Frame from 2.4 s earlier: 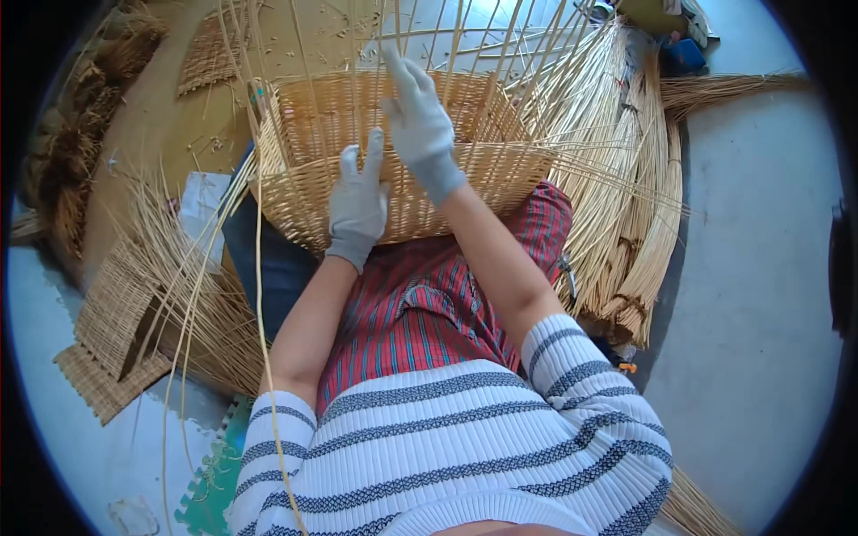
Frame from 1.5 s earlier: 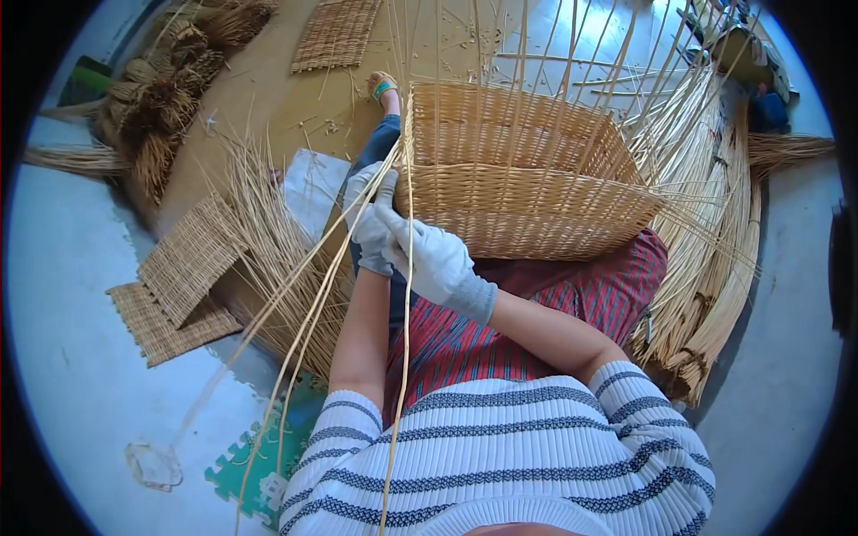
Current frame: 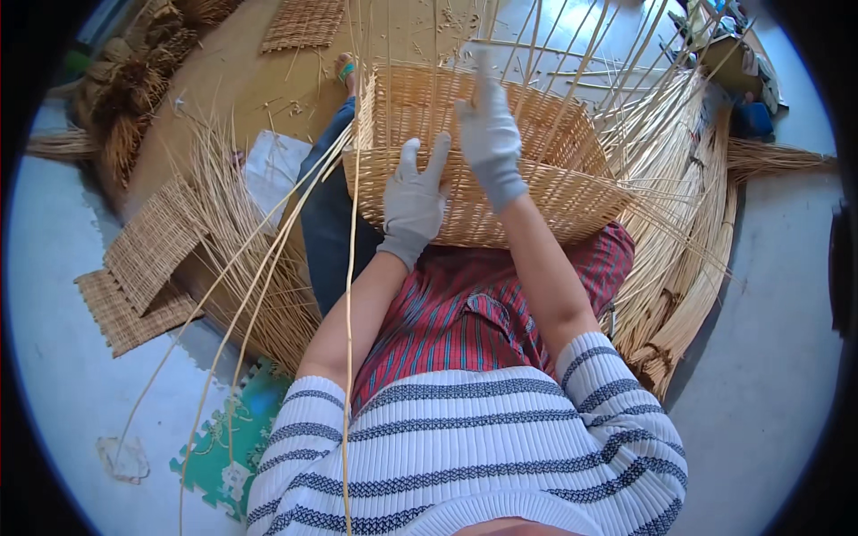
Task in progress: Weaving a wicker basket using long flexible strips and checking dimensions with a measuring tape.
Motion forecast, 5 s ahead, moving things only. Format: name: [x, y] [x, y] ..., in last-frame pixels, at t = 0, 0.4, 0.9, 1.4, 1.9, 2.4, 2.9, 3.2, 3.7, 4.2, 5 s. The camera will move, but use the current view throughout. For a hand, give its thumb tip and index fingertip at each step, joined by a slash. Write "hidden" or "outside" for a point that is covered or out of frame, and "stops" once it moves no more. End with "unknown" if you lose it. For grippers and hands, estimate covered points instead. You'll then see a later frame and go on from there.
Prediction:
wicker basket: [480, 158] [479, 157] [484, 158] [484, 158] [483, 161] [482, 164] [480, 161] [479, 162] [482, 162] [491, 155] [496, 130]
long wicker strip: [349, 335] [349, 335] [349, 335] [349, 335] [349, 335] [224, 315] [321, 338] [394, 326] [486, 153] [486, 153] hidden
long wicker strip: [252, 322] [252, 336] [342, 317] [532, 168] hidden hidden hidden hidden hidden hidden hidden
long wicker strip: [225, 342] [225, 342] [268, 305] [240, 329] [231, 317] [202, 315] [226, 308] [230, 290] [216, 314] [188, 117] outside
long wicker strip: [214, 288] [214, 288] [222, 287] [185, 283] [187, 262] [190, 294] [201, 289] [217, 245] [179, 284] [195, 102] outside
left hand: [446, 184]/[447, 141] [357, 178]/[343, 174] [359, 160]/[353, 144] [386, 158]/[358, 145] [391, 155]/[359, 147] [361, 175]/[347, 149] [346, 170]/[356, 149] [351, 167]/[359, 154] [363, 159]/[356, 154] [364, 110]/[358, 99] [384, 64]/[386, 42]
right hand: [472, 115]/[486, 74] [429, 237]/[409, 219] [345, 229]/[341, 209] [472, 159]/[470, 152] [474, 169]/[474, 139] [300, 225]/[302, 219] [346, 248]/[339, 231] [391, 224]/[380, 208] [391, 92]/[386, 49] [426, 153]/[430, 113] [401, 67]/[426, 50]

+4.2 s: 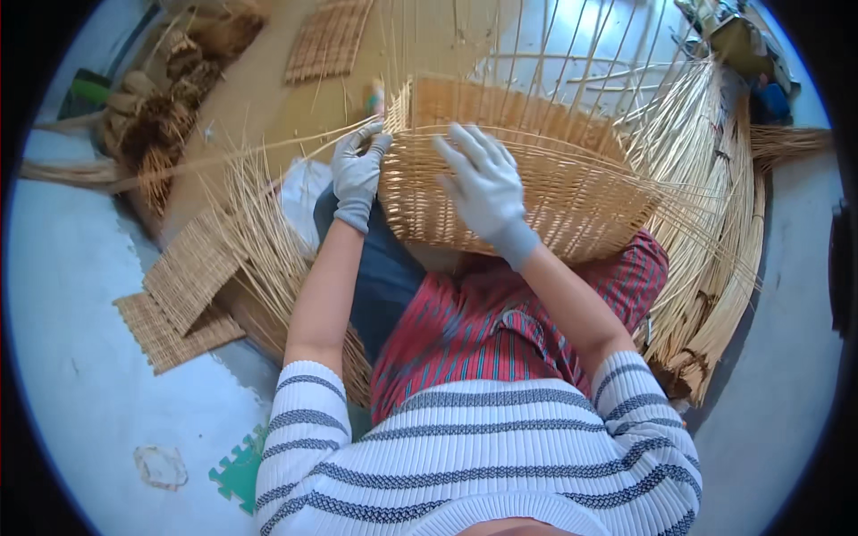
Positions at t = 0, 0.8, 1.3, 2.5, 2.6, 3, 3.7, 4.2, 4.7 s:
wicker basket: [516, 174] [520, 149] [523, 158] [520, 153] [525, 161] [534, 158] [519, 150] stops
blue measuring tape: hidden hidden hidden [583, 242] [582, 245] [578, 262] [563, 318] [529, 309] [564, 218]
long wicker strip: [221, 158] [225, 37] [241, 41] hidden hidden hidden hidden hidden hidden
long wicker strip: [228, 153] outside outside stops
left hand: [391, 138]/[384, 128] [405, 91]/[404, 69] [464, 206]/[460, 161] [545, 92]/[524, 87] [548, 99]/[524, 86] [570, 112]/[545, 86] [588, 310]/[586, 262] [561, 299]/[559, 300] [572, 181]/[579, 192]
right hand: [453, 177]/[453, 139] [421, 94]/[443, 74] [644, 298]/[646, 290] [577, 259]/[572, 257] [587, 201]/[581, 202] [573, 231]/[570, 232] [570, 314]/[580, 288] [664, 278]/[665, 279] [616, 304]/[644, 302]

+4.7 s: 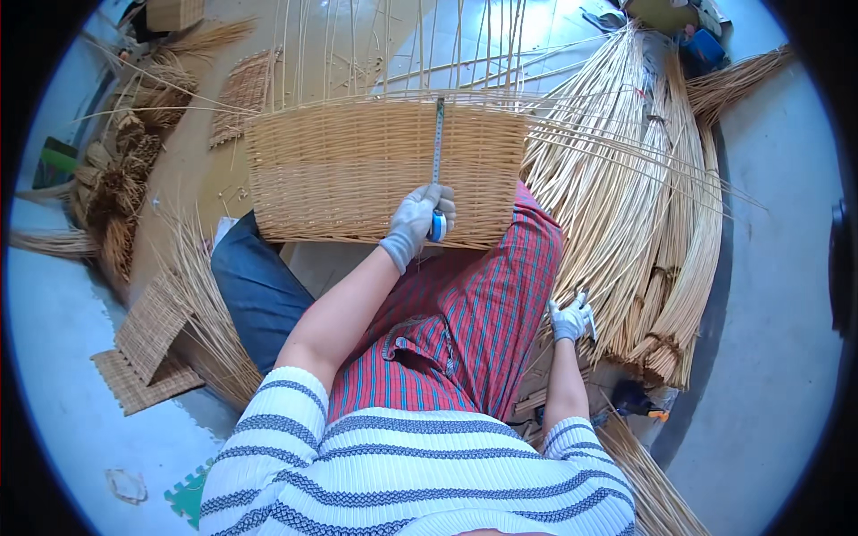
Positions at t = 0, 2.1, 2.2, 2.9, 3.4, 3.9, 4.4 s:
blue measuring tape: [437, 225] [399, 276] [400, 276] [399, 270] [362, 269] [331, 276] [332, 272]
red-handled pruning shears: [583, 308] [538, 283] [536, 285] [537, 285] [530, 276] [522, 274] [530, 280]
left hand: [436, 185]/[449, 194] [393, 235]/[406, 245] [395, 238]/[406, 245] [393, 237]/[405, 242] [350, 236]/[363, 242] [322, 239]/[335, 245] [321, 241]/[324, 238]
right hand: [553, 303]/[587, 294] [523, 285]/[524, 277] [524, 285]/[524, 276] [525, 285]/[525, 275] [516, 283]/[520, 276] stops

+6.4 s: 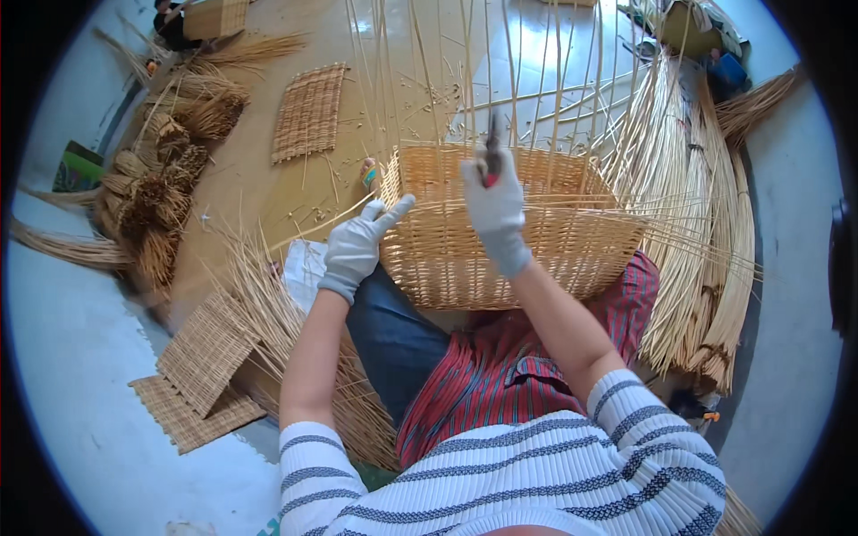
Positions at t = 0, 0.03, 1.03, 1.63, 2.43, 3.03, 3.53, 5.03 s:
red-handled pruning shears: [492, 154] [474, 142] [392, 172] [393, 191] [372, 181] [378, 181] [354, 186] [470, 177]
long wicker strip: [288, 241] [247, 247] [303, 284] [373, 327] hidden hidden hidden hidden
left hand: [373, 230]/[405, 195] [374, 230]/[407, 195] [360, 229]/[355, 222] [388, 255]/[386, 241] [354, 209]/[359, 219] [345, 202]/[355, 214] [350, 208]/[352, 215] [536, 215]/[535, 206]
right hand: [471, 163]/[482, 153] [461, 155]/[470, 140] [417, 158]/[405, 151] [408, 173]/[397, 167] [364, 158]/[366, 156] [386, 159]/[382, 161] [385, 181]/[376, 169] [497, 166]/[489, 148]

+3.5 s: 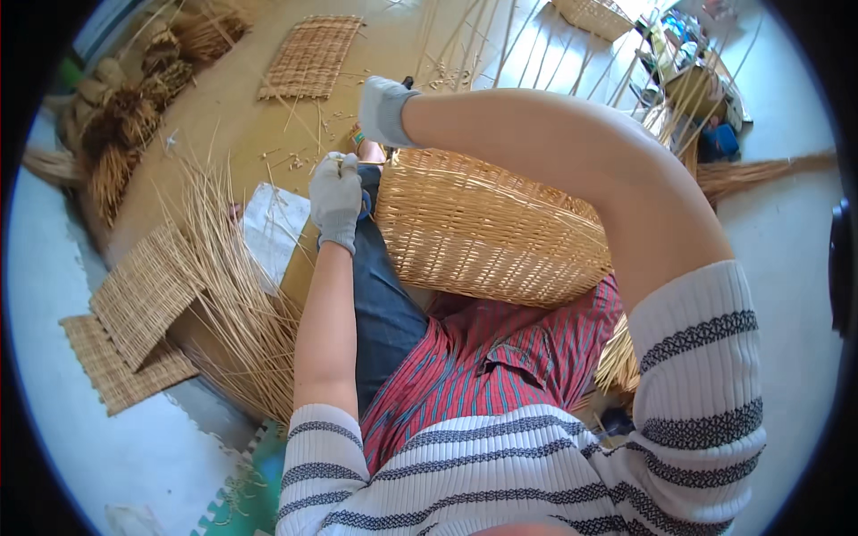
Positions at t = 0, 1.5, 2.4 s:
red-handled pruning shears: [365, 137] [495, 161] [563, 192]
left hand: [353, 158]/[351, 166] [541, 214]/[541, 206] [587, 259]/[587, 257]
right hand: [400, 140]/[393, 125] [524, 158]/[522, 140] [581, 202]/[585, 178]

